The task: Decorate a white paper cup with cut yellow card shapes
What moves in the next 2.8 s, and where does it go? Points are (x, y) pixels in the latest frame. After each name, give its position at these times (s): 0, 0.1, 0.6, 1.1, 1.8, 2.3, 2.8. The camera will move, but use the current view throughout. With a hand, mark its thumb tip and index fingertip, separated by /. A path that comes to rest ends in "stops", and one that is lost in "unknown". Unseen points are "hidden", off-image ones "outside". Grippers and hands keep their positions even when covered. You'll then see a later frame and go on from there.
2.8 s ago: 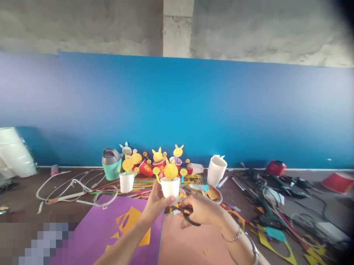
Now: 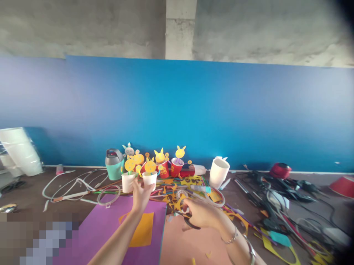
black-handled scissors: (186, 216) (185, 219) hidden hidden (184, 227) (187, 224) (187, 224)
left hand: (153, 183)/(142, 176) (153, 182)/(143, 177) (152, 182)/(143, 179) (158, 185)/(156, 189) (163, 180)/(162, 183) (165, 192)/(165, 197) (164, 200)/(162, 202)

